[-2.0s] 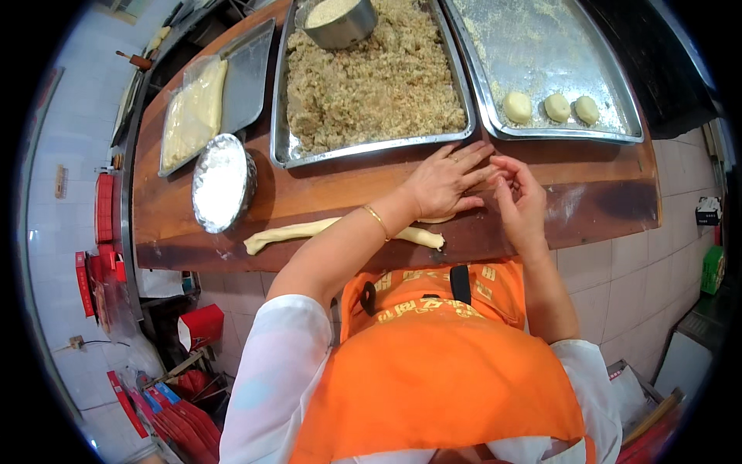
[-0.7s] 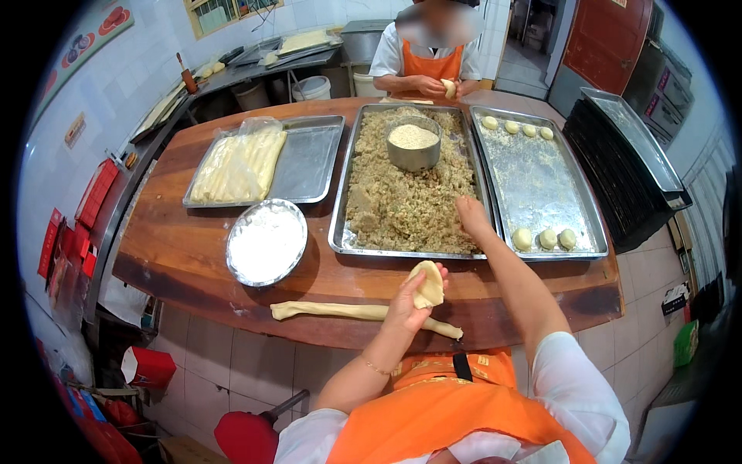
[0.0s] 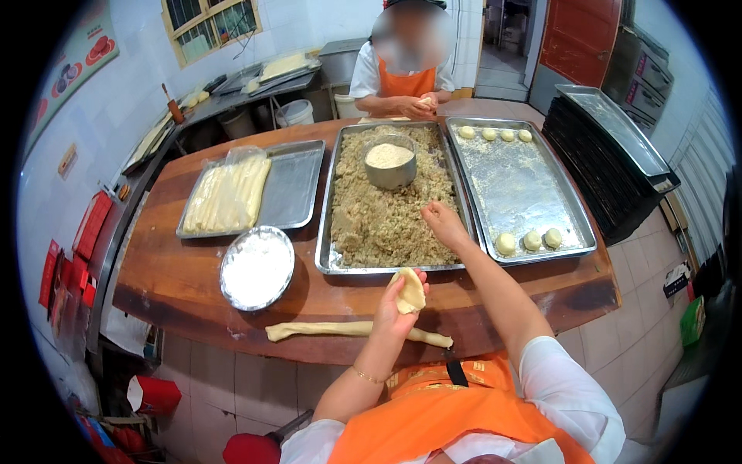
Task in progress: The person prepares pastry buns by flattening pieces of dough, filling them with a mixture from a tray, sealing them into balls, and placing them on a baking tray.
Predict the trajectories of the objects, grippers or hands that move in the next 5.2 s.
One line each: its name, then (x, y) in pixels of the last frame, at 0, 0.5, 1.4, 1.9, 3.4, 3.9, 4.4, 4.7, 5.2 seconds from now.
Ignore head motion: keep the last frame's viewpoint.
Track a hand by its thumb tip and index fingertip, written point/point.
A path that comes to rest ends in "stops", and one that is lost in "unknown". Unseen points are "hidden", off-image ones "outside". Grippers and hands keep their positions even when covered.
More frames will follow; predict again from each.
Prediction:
round dough wrapper / filled bun: (408, 291) (403, 280) (411, 248) (409, 230) (417, 247) (420, 255) (419, 252) (419, 250) (429, 243)
clump of brown filling: hidden (427, 210) (411, 238) (414, 226) hidden hidden hidden hidden hidden
left hand: (401, 277)/(409, 268) (396, 265)/(402, 258) (396, 223)/(406, 221) (395, 217)/(409, 213) (402, 230)/(414, 225) (405, 238)/(411, 235) (403, 237)/(415, 237) (405, 235)/(413, 236) (413, 239)/(431, 229)
right hand: (421, 209)/(424, 217) (436, 196)/(422, 199) (418, 235)/(413, 218) (414, 234)/(415, 219) (419, 247)/(410, 224) (416, 258)/(405, 234) (412, 256)/(403, 238) (414, 256)/(402, 235) (415, 251)/(413, 235)

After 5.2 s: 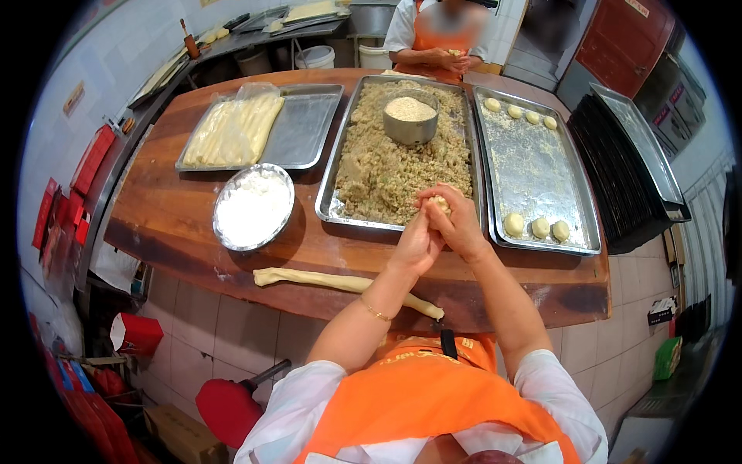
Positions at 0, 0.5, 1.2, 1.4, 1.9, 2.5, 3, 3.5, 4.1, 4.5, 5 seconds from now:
round dough wrapper / filled bun: (438, 208) (447, 216) (453, 229) (452, 227) (452, 231) (450, 239) (439, 234) (431, 233) (431, 240) (446, 257) (462, 280)
left hand: (422, 200)/(442, 193) (432, 203)/(453, 204) (434, 220)/(455, 218) (440, 216)/(460, 213) (446, 224)/(463, 220) (447, 235)/(462, 223) (424, 219)/(443, 215) (414, 214)/(440, 219) (411, 217)/(438, 225) (443, 229)/(461, 248) (466, 293)/(473, 274)
right hand: (423, 212)/(422, 196) (434, 205)/(433, 182) (449, 219)/(420, 214) (458, 203)/(430, 204) (467, 205)/(430, 205) (457, 210)/(423, 216) (456, 223)/(462, 216) (451, 232)/(453, 220) (452, 245)/(453, 235) (460, 256)/(464, 249) (475, 274)/(474, 264)

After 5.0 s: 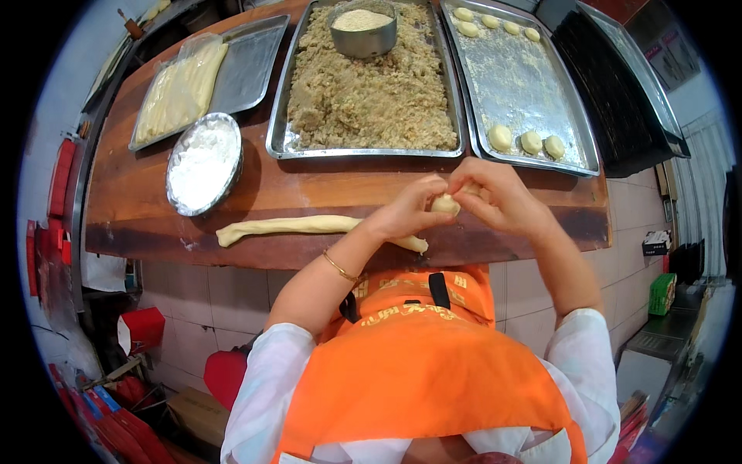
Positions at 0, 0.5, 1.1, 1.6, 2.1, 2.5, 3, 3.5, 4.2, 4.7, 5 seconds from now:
round dough wrapper / filled bun: (445, 206) (436, 213) (433, 212) (431, 211) (498, 175) (572, 156) stops
long dough rope: (323, 224) (323, 224) (323, 224) (323, 224) (323, 224) (323, 224) (323, 224) (317, 223) (315, 222) (313, 224) (299, 223)
left hand: (452, 221)/(459, 198) (463, 181)/(462, 179) (458, 200)/(468, 172) (433, 224)/(437, 185) (446, 160)/(465, 169) (425, 176)/(436, 177) (385, 252)/(393, 217) (390, 243)/(391, 231) (381, 234)/(379, 225) (384, 231)/(382, 223) (374, 214)/(368, 186)
right hand: (461, 198)/(458, 186) (491, 209)/(494, 194) (500, 220)/(501, 212) (469, 228)/(472, 209) (491, 190)/(505, 154) (565, 165)/(573, 148) (583, 140)/(580, 136) (396, 242)/(398, 225) (401, 232)/(403, 225) (394, 238)/(403, 238) (421, 221)/(410, 192)

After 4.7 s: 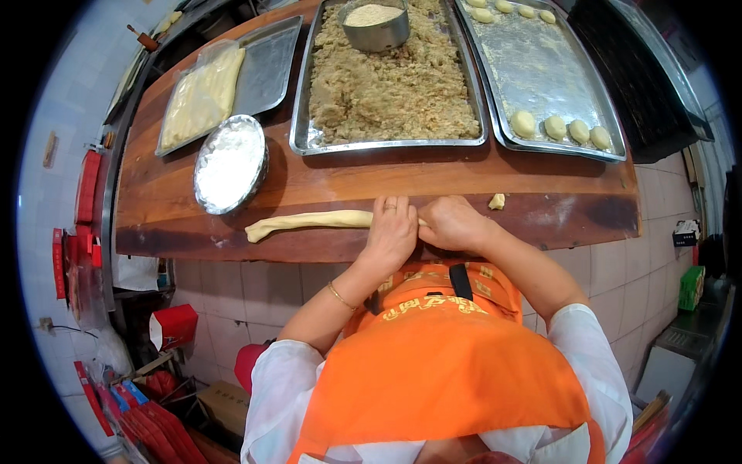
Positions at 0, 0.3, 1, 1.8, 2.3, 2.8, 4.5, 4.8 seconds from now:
long dough rope: (340, 218) (326, 218) (331, 217) (324, 219) stops
dough piece / flat wrapper: hidden (433, 183) (458, 211) hidden hidden (455, 215) hidden hidden
left hand: (410, 223)/(408, 215) (400, 206)/(392, 178) (444, 218)/(446, 204) (389, 216)/(390, 197) (395, 209)/(396, 203) (439, 220)/(436, 208) (490, 194)/(490, 158) (482, 209)/(480, 170)
right hand: (419, 229)/(429, 229) (445, 211)/(433, 182) (489, 207)/(489, 195) (395, 218)/(393, 195) (407, 203)/(406, 197) (461, 198)/(458, 192) (514, 190)/(510, 174) (486, 150)/(480, 142)

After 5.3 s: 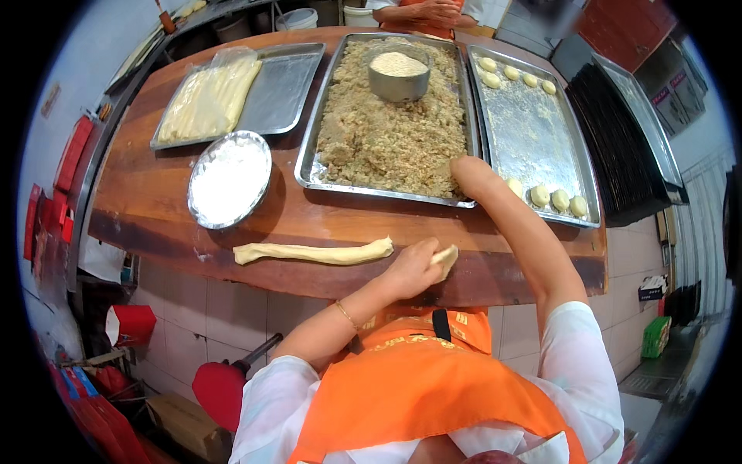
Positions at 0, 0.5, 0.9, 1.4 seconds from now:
dough piece / flat wrapper: (444, 260) (434, 258) (428, 255) (421, 232)
left hand: (438, 265)/(438, 253) (434, 254)/(445, 242) (429, 249)/(440, 235) (419, 229)/(429, 213)
right hand: (463, 181)/(458, 176) (427, 174)/(439, 152) (436, 141)/(441, 147) (445, 127)/(442, 139)

